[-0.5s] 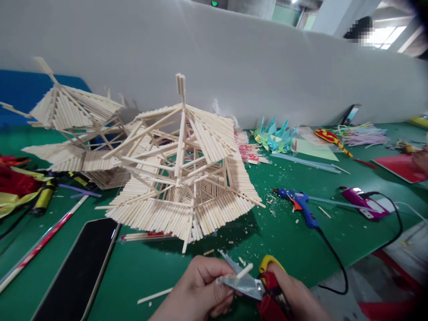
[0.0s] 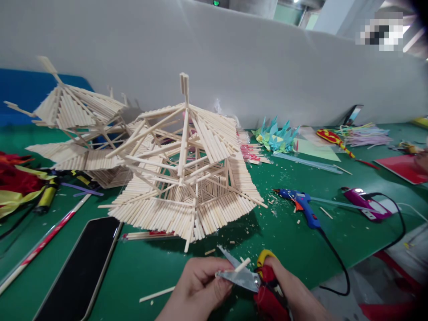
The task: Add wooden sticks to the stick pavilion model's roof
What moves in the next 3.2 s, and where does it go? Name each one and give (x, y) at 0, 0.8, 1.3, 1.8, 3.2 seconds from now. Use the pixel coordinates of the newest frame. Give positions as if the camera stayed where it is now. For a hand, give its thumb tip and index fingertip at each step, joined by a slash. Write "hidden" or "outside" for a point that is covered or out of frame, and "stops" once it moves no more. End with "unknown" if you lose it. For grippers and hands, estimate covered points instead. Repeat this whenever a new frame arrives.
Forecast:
red and yellow scissors: (261, 284) (245, 282) (241, 309) (239, 309) (259, 283)
short wooden stick: (240, 267) (228, 255) (228, 270) (229, 268) (239, 263)
left hand: (236, 278)/(241, 284) (224, 265)/(230, 273) (228, 275)/(238, 274) (228, 276)/(238, 280) (236, 273)/(242, 284)
right hand: (256, 298)/(253, 277) outside/(240, 281) outside/(226, 305) outside/(231, 298) (261, 300)/(252, 272)

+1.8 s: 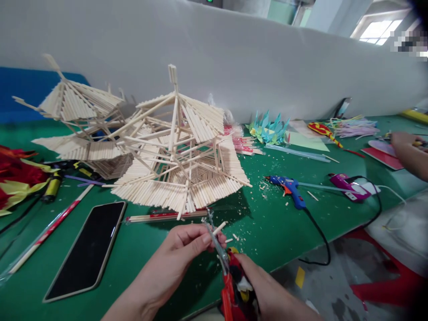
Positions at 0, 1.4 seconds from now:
red and yellow scissors: (229, 270) (249, 255)
short wooden stick: (217, 230) (225, 227)
right hand: outside/(222, 263) (249, 267)/(243, 247)

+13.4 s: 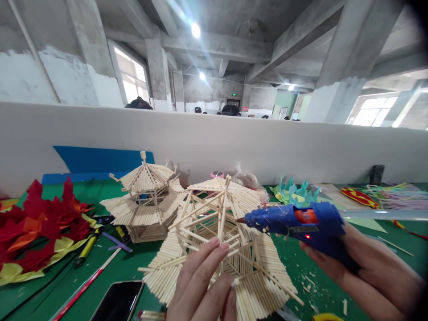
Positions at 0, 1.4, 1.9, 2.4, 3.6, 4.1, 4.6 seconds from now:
short wooden stick: hidden hidden hidden hidden hidden (231, 265) (244, 247)
blue hot glue gun: hidden hidden hidden hidden (339, 230) (333, 276) (333, 276)
left hand: (219, 286)/(231, 282) (219, 289)/(232, 282) (220, 289)/(232, 282) (220, 287)/(233, 283) (215, 296)/(229, 291) (222, 262)/(231, 279) (239, 244)/(247, 257)

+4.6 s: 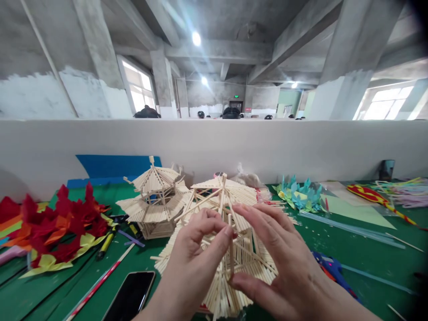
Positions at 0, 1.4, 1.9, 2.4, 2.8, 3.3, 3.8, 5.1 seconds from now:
short wooden stick: (233, 230) (229, 217) (230, 214) (229, 212) (230, 213) (232, 215) stops
left hand: (230, 228)/(236, 238) (222, 232)/(230, 215) (213, 209)/(228, 198) (213, 211)/(230, 201) (213, 213)/(231, 202) (216, 215)/(232, 203) (214, 214)/(231, 203) (218, 217)/(231, 204)
right hand: (236, 277)/(238, 214) (236, 231)/(228, 182) (247, 236)/(250, 213) (239, 231)/(234, 226) (242, 231)/(237, 227) (244, 232)/(242, 221) (243, 230)/(243, 215) (243, 231)/(243, 221)

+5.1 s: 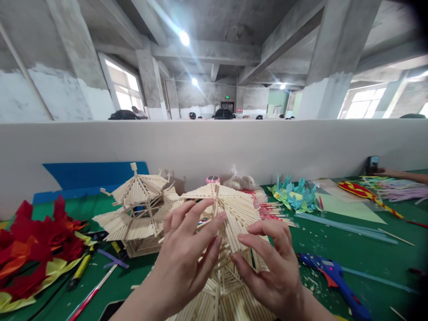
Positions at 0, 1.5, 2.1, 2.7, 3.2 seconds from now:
left hand: (211, 236)/(227, 218) (208, 239)/(225, 218) (209, 238)/(225, 217) (210, 238)/(224, 211) (213, 237)/(224, 210)
right hand: (242, 251)/(241, 240) (242, 251)/(233, 254) (241, 251)/(233, 254) (239, 251)/(235, 238) (239, 249)/(237, 234)

